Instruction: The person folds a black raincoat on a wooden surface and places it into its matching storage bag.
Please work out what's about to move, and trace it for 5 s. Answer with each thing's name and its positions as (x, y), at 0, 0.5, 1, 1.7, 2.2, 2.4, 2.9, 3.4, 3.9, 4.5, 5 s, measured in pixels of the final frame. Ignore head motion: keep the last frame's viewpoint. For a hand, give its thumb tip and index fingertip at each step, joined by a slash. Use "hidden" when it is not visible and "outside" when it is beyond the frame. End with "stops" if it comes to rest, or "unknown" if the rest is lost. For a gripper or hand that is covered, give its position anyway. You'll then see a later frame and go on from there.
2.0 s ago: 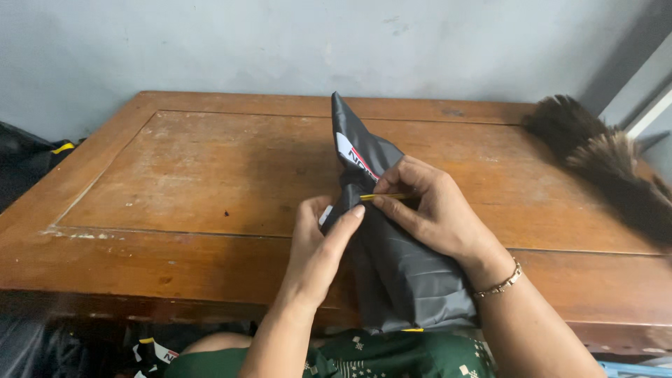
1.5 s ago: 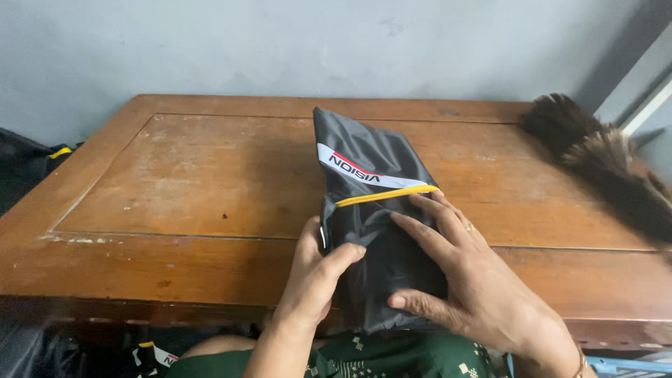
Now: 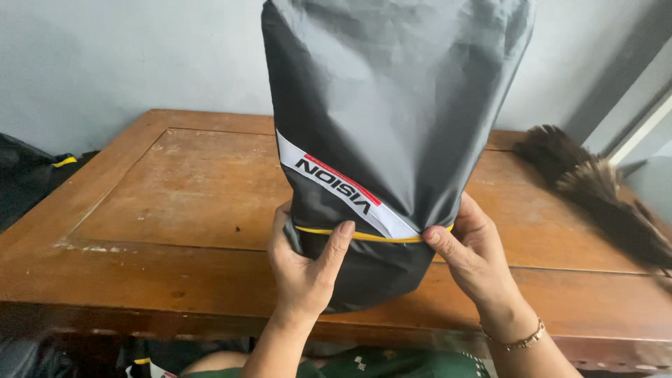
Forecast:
black VISION storage bag with yellow zipper: (380, 168) (372, 182) (374, 191) (374, 190) (393, 159) (390, 161) (381, 176) (379, 174) (376, 184) (377, 185) (372, 182)
left hand: (348, 230)/(322, 213) (353, 257)/(318, 232) (299, 278)/(318, 252) (361, 270)/(319, 245) (382, 246)/(333, 202) (383, 234)/(336, 197) (364, 233)/(335, 218) (358, 218)/(331, 206) (326, 223)/(332, 205) (308, 206)/(316, 219) (334, 254)/(306, 236)
right hand: (430, 236)/(424, 210) (437, 234)/(416, 206) (429, 233)/(409, 216) (437, 241)/(408, 216) (411, 237)/(424, 190) (403, 258)/(417, 188) (389, 238)/(411, 198) (428, 215)/(416, 196) (433, 224)/(412, 196) stops

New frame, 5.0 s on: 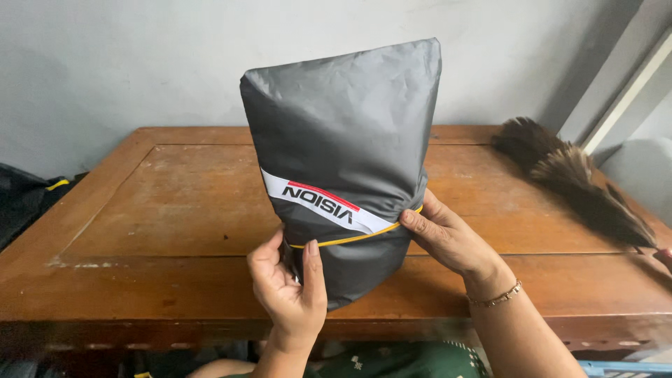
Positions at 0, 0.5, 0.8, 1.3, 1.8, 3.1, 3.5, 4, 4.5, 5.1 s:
black VISION storage bag with yellow zipper: (344, 184) (346, 185) (369, 171) (341, 185) (334, 204) (371, 241) (390, 246) (406, 251) (390, 202) (369, 182)
left hand: (312, 255)/(285, 240) (338, 274)/(293, 240) (345, 243)/(316, 209) (342, 257)/(316, 217) (319, 269)/(295, 224) (351, 320)/(318, 290) (341, 321)/(335, 289) (344, 317)/(340, 302) (379, 279)/(345, 223) (359, 240)/(312, 173)
right hand: (406, 221)/(384, 193) (405, 222)/(384, 195) (409, 235)/(396, 189) (388, 251)/(382, 208) (412, 235)/(380, 229) (442, 257)/(447, 235) (460, 270)/(467, 243) (480, 286)/(499, 264) (469, 250)/(493, 223) (406, 250)/(398, 206)

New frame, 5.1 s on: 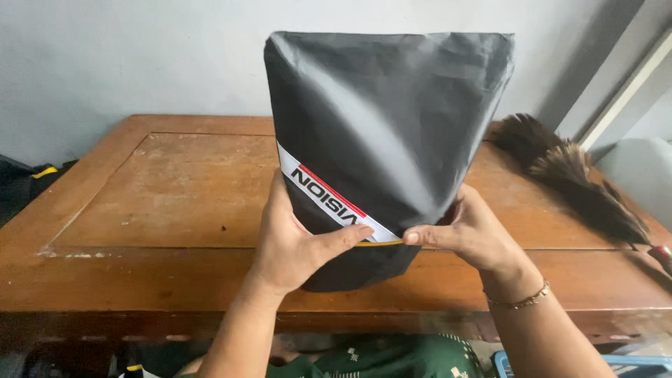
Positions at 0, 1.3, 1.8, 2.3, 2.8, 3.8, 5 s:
black VISION storage bag with yellow zipper: (376, 173) (367, 206) (360, 231) (370, 235) (352, 220) (378, 202) (388, 206)
left hand: (365, 232)/(317, 163) (352, 271)/(338, 234) (353, 302)/(337, 263) (362, 281)/(323, 233) (380, 331)/(338, 223) (339, 241)/(339, 199) (380, 266)/(323, 194)
right hand: (412, 243)/(403, 199) (402, 278)/(392, 240) (429, 261)/(409, 257) (447, 290)/(436, 278) (410, 318)/(438, 276) (420, 264)/(412, 223) (417, 262)/(415, 218)

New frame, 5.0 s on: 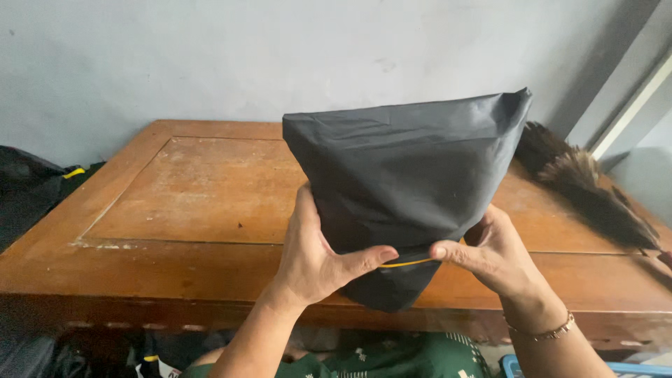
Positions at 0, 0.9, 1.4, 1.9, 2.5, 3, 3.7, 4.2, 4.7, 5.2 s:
black VISION storage bag with yellow zipper: (397, 205) (407, 214) (395, 224) (393, 224) (398, 231) (385, 220) (368, 204) (368, 211) (355, 217) (354, 214)
left hand: (389, 258)/(337, 193) (416, 239)/(345, 154) (400, 253)/(341, 184) (350, 276)/(338, 222) (341, 275)/(339, 246) (364, 289)/(333, 237) (361, 243)/(338, 232) (354, 261)/(334, 238) (354, 256)/(306, 232) (366, 265)/(353, 227)
right hand: (424, 259)/(422, 218) (430, 243)/(430, 225) (421, 261)/(423, 244) (422, 278)/(423, 263) (425, 281)/(419, 274) (417, 273)/(422, 239) (393, 242)/(406, 208) (408, 255)/(403, 215) (390, 306)/(386, 256) (409, 284)/(400, 254)

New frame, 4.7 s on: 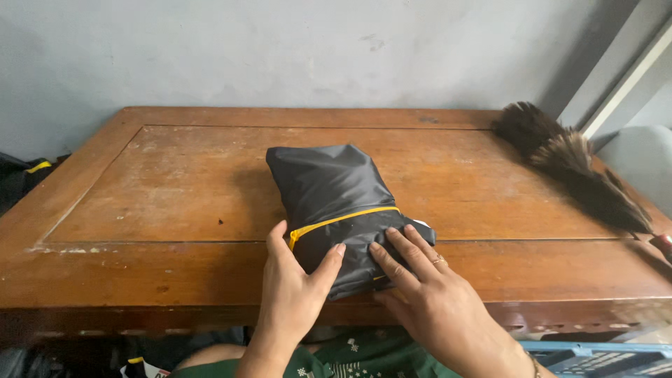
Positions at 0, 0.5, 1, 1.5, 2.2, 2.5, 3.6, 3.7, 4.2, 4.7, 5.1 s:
black VISION storage bag with yellow zipper: (341, 212) (340, 209) (341, 212) (365, 219) (374, 230) (368, 232) (410, 229) (400, 219) (385, 215) (376, 211) (373, 216)
left hand: (341, 254)/(289, 229) (353, 264)/(340, 223) (398, 318)/(387, 231) (389, 288)/(373, 239) (302, 224)/(307, 229) (323, 273)/(253, 235) (362, 299)/(358, 245) (380, 305)/(380, 259) (412, 305)/(398, 281) (409, 295)/(394, 275) (336, 267)/(318, 192)
right hand: (380, 305)/(375, 254) (400, 283)/(390, 251) (399, 248)/(409, 248) (396, 281)/(412, 296) (385, 279)/(392, 243) (414, 281)/(422, 251) (404, 307)/(424, 325) (412, 298)/(435, 316) (407, 253)/(414, 257) (401, 262)/(405, 264) (364, 317)/(391, 224)

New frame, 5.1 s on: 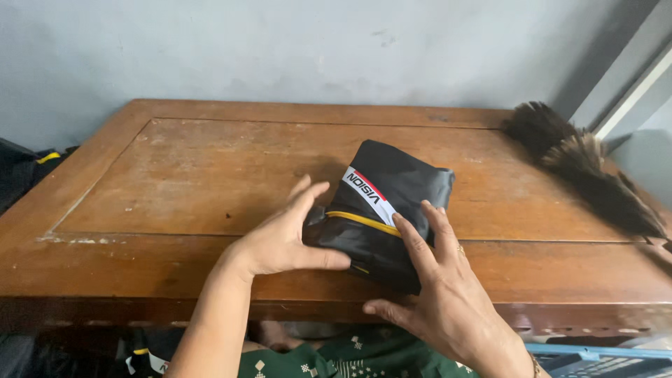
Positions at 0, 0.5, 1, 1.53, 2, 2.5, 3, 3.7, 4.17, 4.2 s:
black VISION storage bag with yellow zipper: (383, 213) (391, 220) (387, 232) (375, 227) (377, 225) (396, 219) (400, 217) (394, 224) (385, 224) (383, 226)
left hand: (344, 263)/(328, 188) (364, 285)/(354, 236) (365, 303)/(349, 281) (358, 268)/(364, 268) (365, 271)/(363, 292) (336, 266)/(346, 242) (329, 272)/(336, 240) (377, 298)/(365, 285) (352, 298)/(337, 300) (349, 299)/(334, 301)
right hand: (372, 314)/(401, 222) (430, 294)/(424, 240) (426, 287)/(437, 258) (390, 302)/(395, 249) (389, 272)/(405, 265) (373, 279)/(397, 255) (392, 286)/(390, 229) (393, 318)/(374, 248) (361, 290)/(355, 245) (359, 287)/(353, 245)

